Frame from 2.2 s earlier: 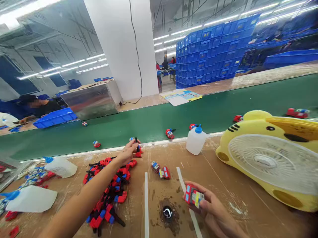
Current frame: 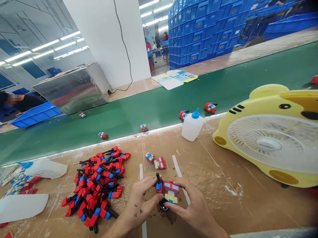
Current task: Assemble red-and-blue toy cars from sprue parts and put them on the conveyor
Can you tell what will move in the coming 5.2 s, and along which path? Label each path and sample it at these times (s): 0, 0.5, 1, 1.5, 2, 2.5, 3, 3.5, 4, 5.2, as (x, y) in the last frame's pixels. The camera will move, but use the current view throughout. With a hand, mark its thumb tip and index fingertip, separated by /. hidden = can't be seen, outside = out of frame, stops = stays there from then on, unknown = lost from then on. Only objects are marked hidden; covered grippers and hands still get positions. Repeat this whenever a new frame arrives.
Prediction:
red toy truck body: (171, 192) (139, 127) (171, 119) (201, 110) stops
red toy truck body: (144, 128) (146, 126) (161, 130) (169, 150) (184, 181) (188, 201) (192, 191) (189, 199) (169, 195) hidden
red toy truck body: (103, 136) (103, 136) (103, 136) (103, 136) (103, 136) (103, 136) (103, 136) (103, 136) (103, 136) (162, 137)
red-blue toy arm with black barrel: (159, 185) (125, 121) (147, 107) (185, 107) stops
red-blue toy arm with black barrel: hidden hidden hidden (125, 158) (128, 157) (139, 189) (163, 217) (166, 214) (156, 190) (153, 112)
left hand: (163, 195)/(165, 181) (143, 128)/(134, 122) (155, 122)/(152, 114) (148, 127)/(146, 121) (126, 161)/(131, 157) (131, 197)/(137, 191) (160, 218)/(164, 219) (159, 212)/(169, 209) (161, 197)/(160, 182) (161, 121)/(159, 115)
right hand: (168, 203)/(170, 185) (148, 133)/(146, 123) (158, 134)/(158, 129) unknown

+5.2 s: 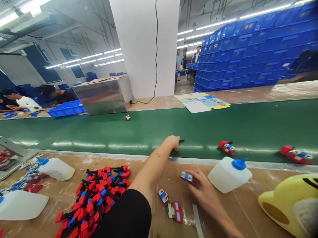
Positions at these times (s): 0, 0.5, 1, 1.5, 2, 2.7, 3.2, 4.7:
red toy truck body: (187, 177) (199, 206) outside outside outside outside outside hidden
red-blue toy arm with black barrel: (179, 141) (232, 145) stops
red-blue toy arm with black barrel: hidden hidden hidden hidden (142, 208) outside outside (168, 139)
left hand: (182, 148)/(180, 140) (134, 164)/(133, 161) (130, 172)/(129, 169) (144, 208)/(144, 200) (139, 213)/(147, 201) outside outside (170, 152)/(169, 143)

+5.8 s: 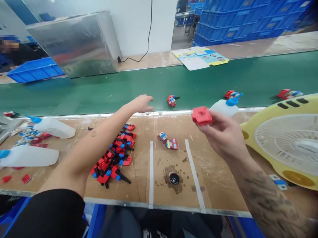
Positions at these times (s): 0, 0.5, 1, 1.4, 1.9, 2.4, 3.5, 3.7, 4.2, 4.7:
red toy truck body: (202, 116) (209, 171) (228, 185) (245, 197) (236, 192) (237, 189) (243, 181) (201, 125) (175, 110) (212, 105)
red toy truck body: (171, 144) (171, 144) (171, 144) (171, 144) (171, 144) (171, 144) (171, 144) (171, 144) (171, 144) (180, 141)
red-blue toy arm with black barrel: hidden (128, 129) (140, 142) (154, 157) (174, 189) (189, 197) (197, 158) (182, 115) (174, 102) (202, 100)
left hand: (153, 111)/(153, 103) (132, 125)/(130, 121) unknown
right hand: (195, 128)/(198, 113) (207, 169)/(203, 153) (210, 175)/(203, 162) (204, 183)/(198, 166) (209, 188)/(198, 164) (206, 186)/(200, 166) (182, 164)/(183, 156) (183, 159)/(189, 144) (173, 153)/(176, 142) (176, 144)/(179, 134)

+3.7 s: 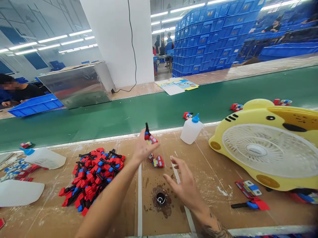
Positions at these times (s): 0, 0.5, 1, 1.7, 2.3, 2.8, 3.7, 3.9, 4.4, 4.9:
red toy truck body: (153, 140) (153, 129) (157, 127) stops
red toy truck body: (158, 162) (158, 162) (165, 157) (155, 129) (172, 155) (177, 166) (175, 166) (175, 166) (175, 166) (183, 192)
red-blue toy arm with black barrel: (147, 134) (153, 123) (158, 123) stops
red-blue toy arm with black barrel: hidden hidden (121, 158) (122, 153) (152, 188) (147, 195) (132, 186) (130, 181) (132, 192) (141, 196)
left hand: (159, 143)/(152, 132) (154, 127)/(151, 125) (134, 147)/(136, 140) (121, 156)/(125, 155) (137, 184)/(142, 177) (146, 192)/(152, 189) (129, 175)/(134, 173) (130, 186)/(135, 173) (134, 198)/(133, 184) (140, 202)/(144, 190)
right hand: (165, 173)/(168, 158) (159, 170)/(161, 158) (161, 160)/(164, 150) (152, 127)/(151, 128) (171, 156)/(170, 150) (178, 167)/(176, 159) (175, 168)/(175, 159) (175, 169)/(174, 160) (174, 171)/(175, 158) (189, 205)/(179, 179)

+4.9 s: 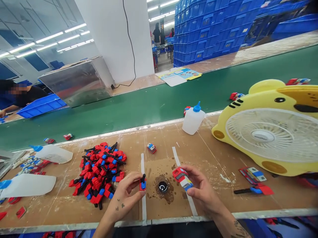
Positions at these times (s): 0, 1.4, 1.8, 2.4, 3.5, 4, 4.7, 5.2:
red toy truck body: (182, 179) (170, 185) (160, 154) hidden (162, 119) stops
red toy truck body: (253, 175) (253, 175) (253, 175) (253, 175) (172, 200) (138, 192) (144, 198) (158, 191)
red-blue toy arm with black barrel: (143, 184) (160, 181) (154, 143) (148, 112) (162, 116) stops
red-blue toy arm with black barrel: (256, 190) (256, 190) (256, 190) (256, 190) (207, 228) (266, 229) (166, 191) (168, 194)
left hand: (142, 190)/(146, 180) (160, 187)/(163, 175) (166, 149)/(158, 138) (154, 114)/(152, 112) (186, 212)/(190, 208) (137, 204)/(145, 196) (138, 225)/(136, 195) (148, 235)/(141, 198)
right hand: (190, 191)/(180, 168) (170, 192)/(167, 175) (165, 167)/(165, 149) (266, 188)/(276, 183) outside/(203, 210) outside/(241, 201) (169, 199)/(160, 189) (171, 201)/(165, 185)

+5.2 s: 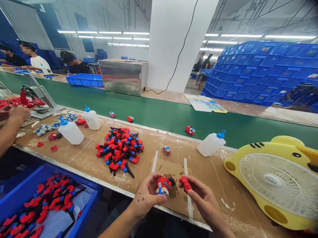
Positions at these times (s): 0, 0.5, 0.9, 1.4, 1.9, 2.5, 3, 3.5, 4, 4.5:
red toy truck body: (163, 186) (167, 188) (168, 191) (165, 188) (148, 149) (149, 143) (146, 149) (143, 155) (142, 153) (164, 144)
red-blue toy arm with black barrel: (185, 184) (178, 186) (173, 191) (165, 190) (157, 157) (159, 150) (157, 156) (154, 165) (153, 163) (177, 155)
left hand: (168, 200)/(163, 177) (172, 199)/(169, 177) (169, 201)/(171, 178) (170, 204)/(168, 173) (157, 156)/(154, 144) (157, 147)/(154, 143) (157, 156)/(153, 143) (155, 163)/(151, 150) (150, 163)/(149, 147) (178, 155)/(175, 142)
right hand: (188, 188)/(182, 177) (178, 192)/(175, 179) (174, 198)/(171, 181) (173, 200)/(167, 194) (201, 201)/(203, 195) (213, 206)/(207, 200) (217, 206)/(208, 202) (214, 203)/(206, 200) (212, 206)/(205, 205) (212, 205)/(205, 209)

